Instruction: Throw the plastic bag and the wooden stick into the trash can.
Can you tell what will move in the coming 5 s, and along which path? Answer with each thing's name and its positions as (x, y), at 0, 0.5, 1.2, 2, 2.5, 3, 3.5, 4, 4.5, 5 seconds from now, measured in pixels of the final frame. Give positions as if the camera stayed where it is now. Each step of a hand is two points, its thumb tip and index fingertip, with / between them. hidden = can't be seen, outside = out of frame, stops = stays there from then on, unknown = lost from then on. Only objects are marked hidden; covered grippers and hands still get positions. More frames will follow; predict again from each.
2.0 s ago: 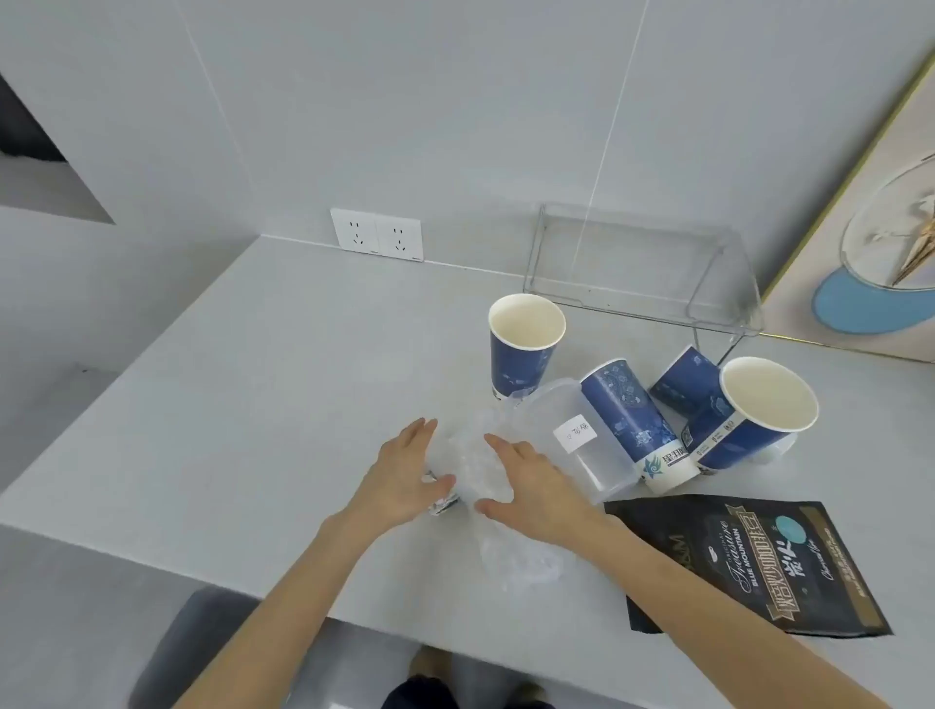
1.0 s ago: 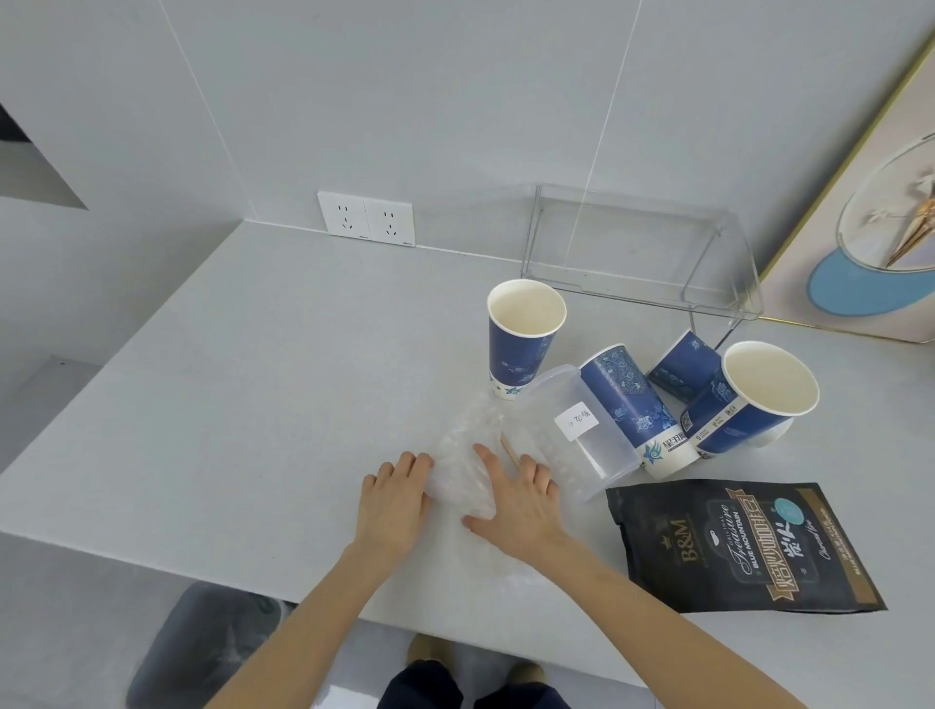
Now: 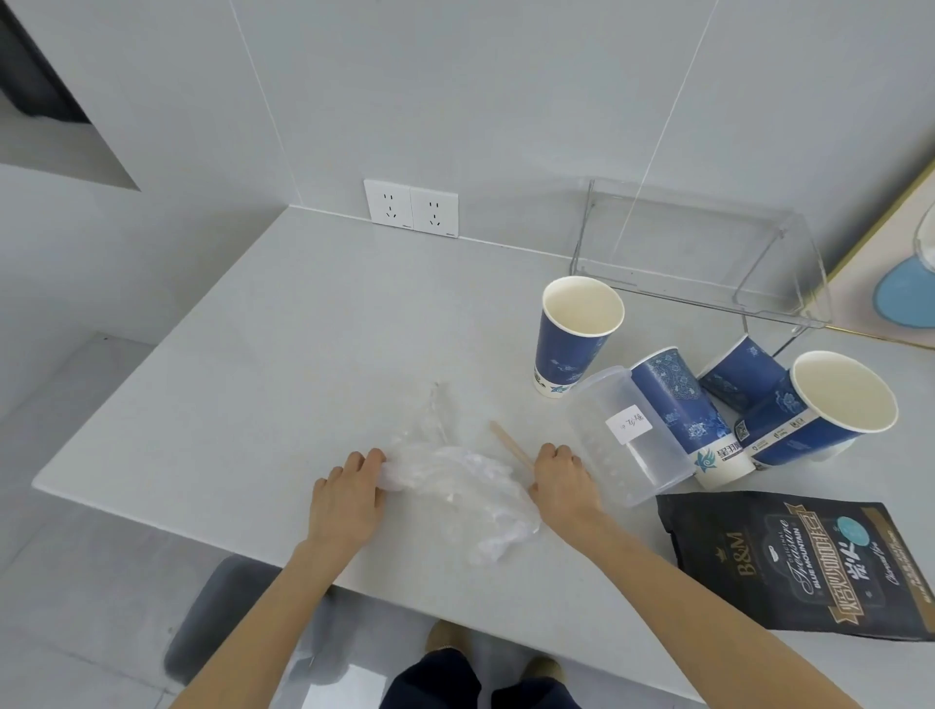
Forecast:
clear plastic bag: (456, 482) (428, 449) (381, 517) (69, 667) (132, 669) (237, 631) (260, 627) stops
wooden stick: (511, 446) (499, 388) (411, 467) outside (35, 612) (192, 597) (209, 597) hidden hidden hidden
left hand: (372, 479)/(376, 454) (360, 467)/(346, 459) (295, 544)/(282, 496) outside (43, 696)/(44, 678) (178, 637)/(182, 629) (226, 637)/(206, 638) (195, 647)/(192, 627) (56, 667)/(57, 626) outside
right hand: (543, 480)/(547, 459) (512, 427)/(494, 439) (433, 479)/(417, 474) (111, 624)/(112, 626) (178, 621)/(176, 627) (264, 609)/(270, 608) (272, 606)/(286, 585) (237, 628)/(249, 603) (134, 645)/(154, 597) (12, 631)/(37, 554)

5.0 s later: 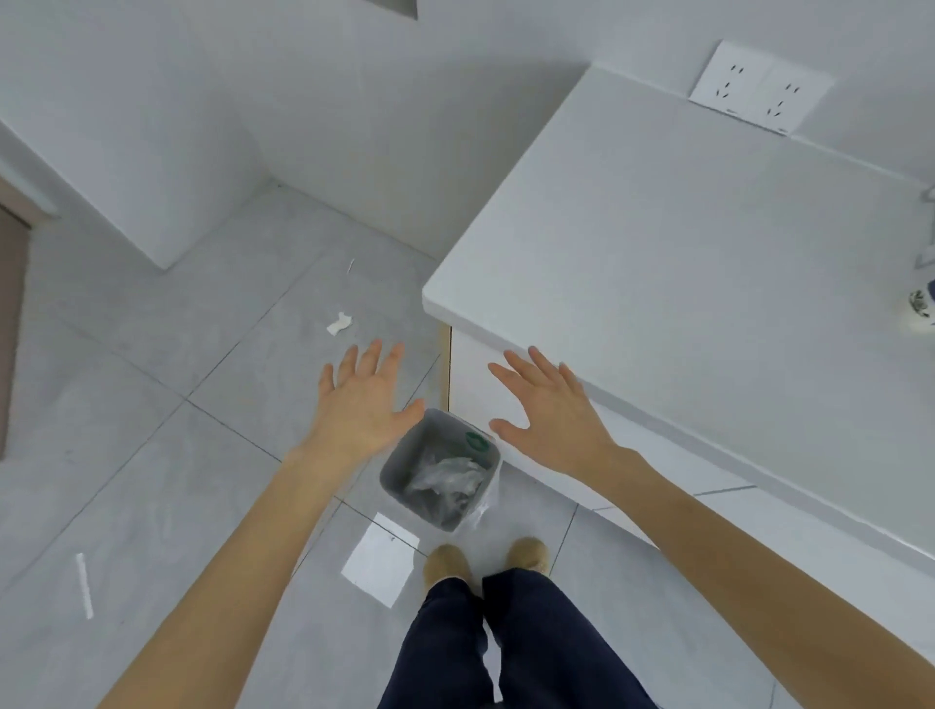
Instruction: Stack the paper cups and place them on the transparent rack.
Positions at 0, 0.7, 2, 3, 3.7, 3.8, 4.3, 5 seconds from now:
blue paper cup: (923, 300) (923, 300) (923, 300) outside outside outside outside outside
left hand: (420, 391)/(397, 330) (810, 342)/(803, 251) outside outside outside outside outside outside
right hand: (489, 409)/(490, 352) (840, 396)/(873, 323) outside outside outside outside outside outside

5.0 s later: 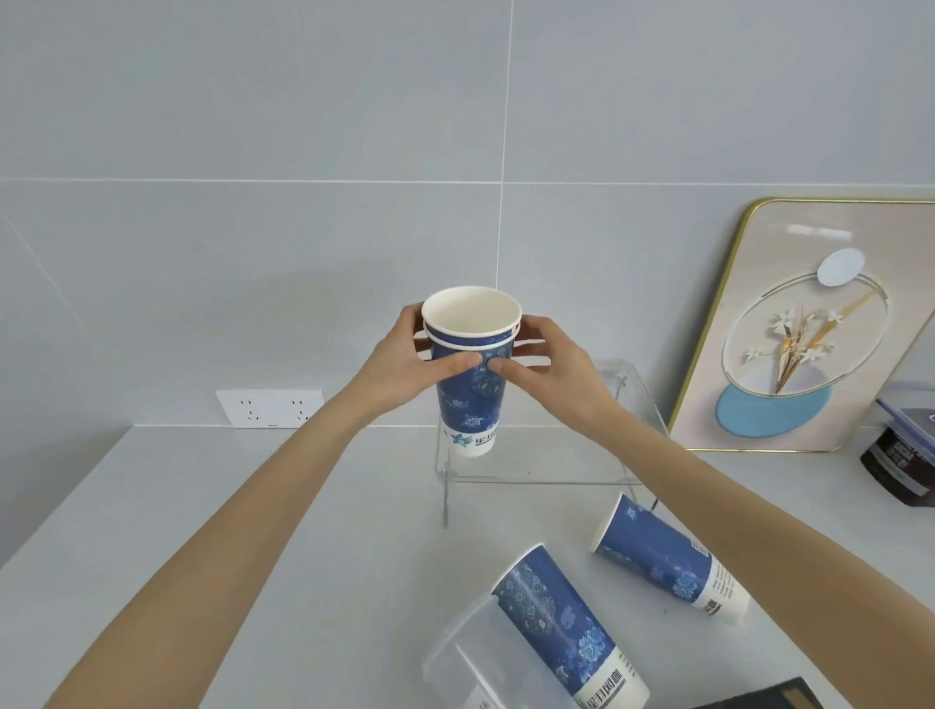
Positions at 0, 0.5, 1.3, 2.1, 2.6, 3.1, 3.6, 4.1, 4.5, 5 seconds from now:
blue paper cup: (472, 392) (475, 320) (497, 365) stops
blue paper cup: (472, 336) (473, 296) (475, 307) stops
blue paper cup: (567, 629) (567, 629) (567, 629) (567, 629) (574, 626) (557, 562) (564, 565) (562, 564) (561, 594) (567, 597)
blue paper cup: (671, 557) (671, 557) (671, 557) (671, 557) (663, 553) (670, 582) (651, 568) (633, 424) (568, 531) (570, 548)
left hand: (476, 352)/(442, 302) (475, 315)/(444, 284) (461, 391)/(430, 343) (543, 570)/(524, 514) (539, 572)/(536, 556) (546, 535)/(549, 529) (565, 563)/(553, 551) (564, 564)/(534, 494) (560, 573)/(529, 504) (574, 580)/(539, 502)
right hand: (492, 358)/(510, 319) (490, 320)/(500, 292) (517, 397)/(516, 351) (622, 561)/(606, 502) (621, 548)/(603, 506) (627, 532)/(625, 514) (641, 487)/(640, 477) (667, 390)/(658, 380) (598, 549)/(594, 541) (605, 576)/(593, 548)

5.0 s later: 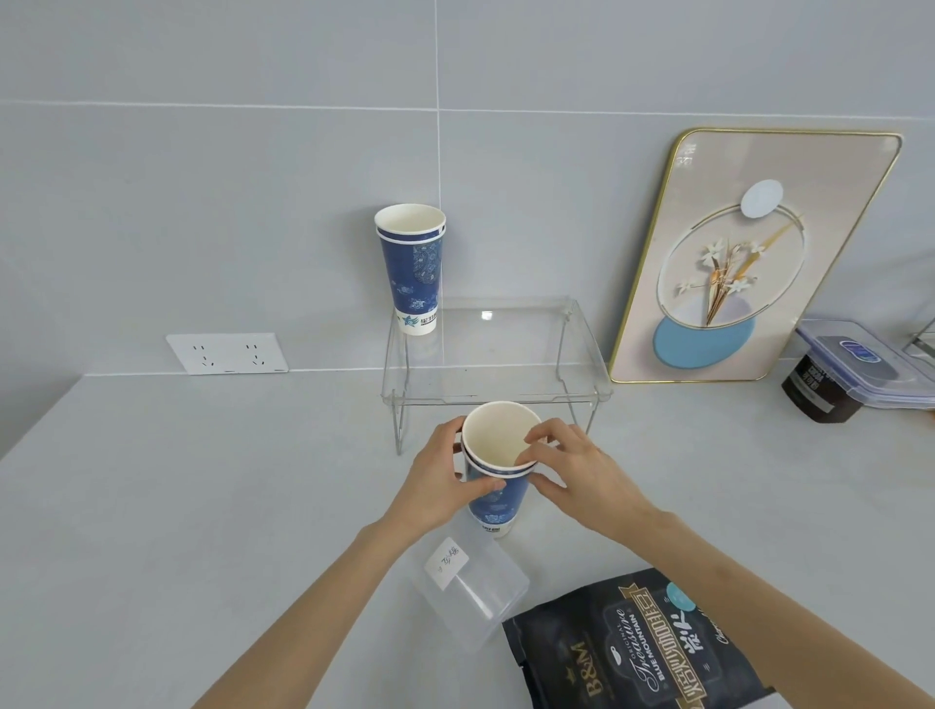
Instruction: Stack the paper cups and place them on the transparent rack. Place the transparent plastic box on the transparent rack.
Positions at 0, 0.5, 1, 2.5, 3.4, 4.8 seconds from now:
blue paper cup: (498, 494) (492, 414) (433, 339) (413, 314) stops
blue paper cup: (500, 450) (491, 371) (436, 291) (410, 269) stops
transparent plastic box: (466, 576) (466, 576) (466, 576) (466, 576) (438, 498) (506, 343)
left hand: (503, 477)/(475, 415) (488, 399)/(450, 332) (432, 313)/(396, 257) (377, 458)/(349, 428) (426, 495)/(395, 443) (491, 375)/(455, 337)
right hand: (530, 473)/(522, 451) (515, 409)/(530, 353) (452, 333)/(465, 295) (449, 477)/(451, 447) (455, 503)/(471, 441) (517, 378)/(542, 331)

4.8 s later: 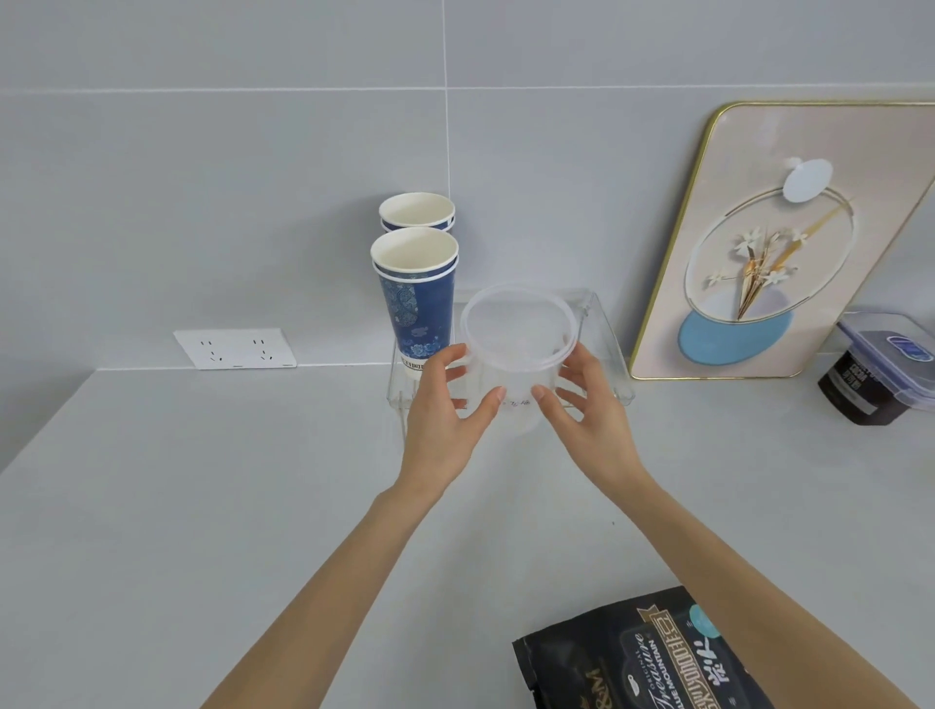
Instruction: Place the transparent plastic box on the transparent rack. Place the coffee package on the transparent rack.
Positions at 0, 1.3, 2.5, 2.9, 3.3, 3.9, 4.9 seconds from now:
transparent plastic box: (519, 351) (498, 276) stops
black coffee package: (643, 659) (643, 659) (643, 659) (655, 685) (649, 676) (529, 507) (505, 492)
left hand: (502, 384)/(464, 342) (497, 317)/(464, 278) (534, 496)/(509, 443) (581, 649)/(559, 603) (571, 643)/(557, 625) (543, 438)/(553, 421) (495, 516)/(467, 480)
right hand: (530, 387)/(559, 334) (493, 306)/(530, 266) (586, 488)/(579, 433) (598, 611)/(579, 588) (595, 601)/(589, 600) (579, 480)/(579, 489) (548, 477)/(549, 478)

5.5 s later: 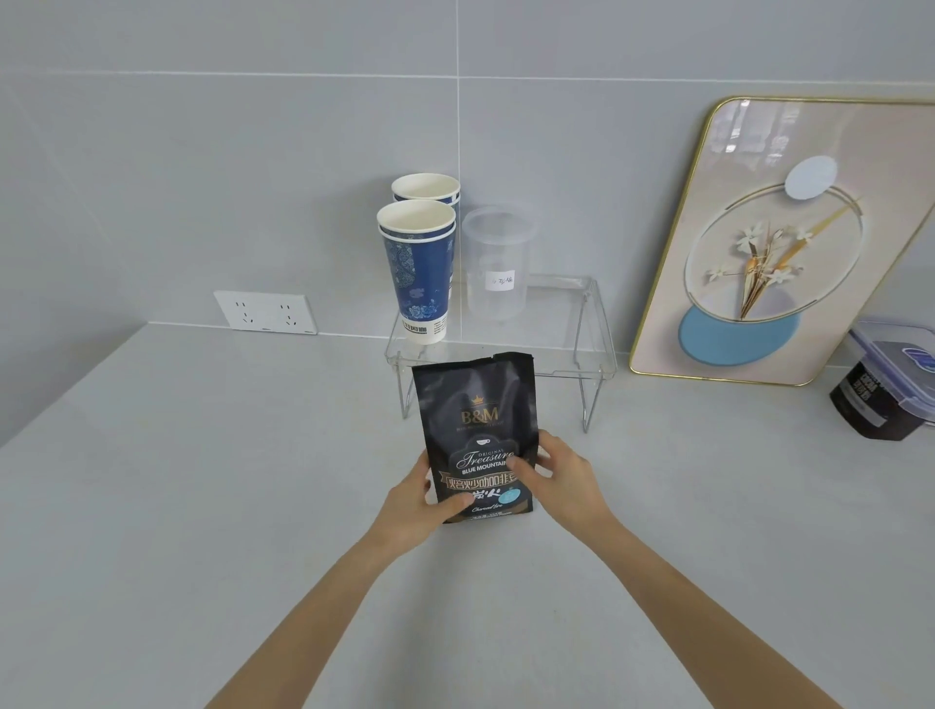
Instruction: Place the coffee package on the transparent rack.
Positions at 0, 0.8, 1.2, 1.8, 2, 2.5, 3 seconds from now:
black coffee package: (479, 437) (540, 302) (581, 235) (568, 252) (576, 246) (575, 231) (574, 230)
left hand: (466, 485)/(448, 446) (494, 329)/(486, 310) (533, 270)/(524, 259) (549, 322)/(521, 277) (551, 313)/(526, 275) (548, 297)/(523, 273) (546, 301)/(527, 272)
right hand: (508, 463)/(516, 439) (579, 336)/(586, 308) (611, 276)/(614, 259) (574, 321)/(606, 265) (578, 312)/(611, 261) (575, 293)/(610, 247) (574, 292)/(608, 249)

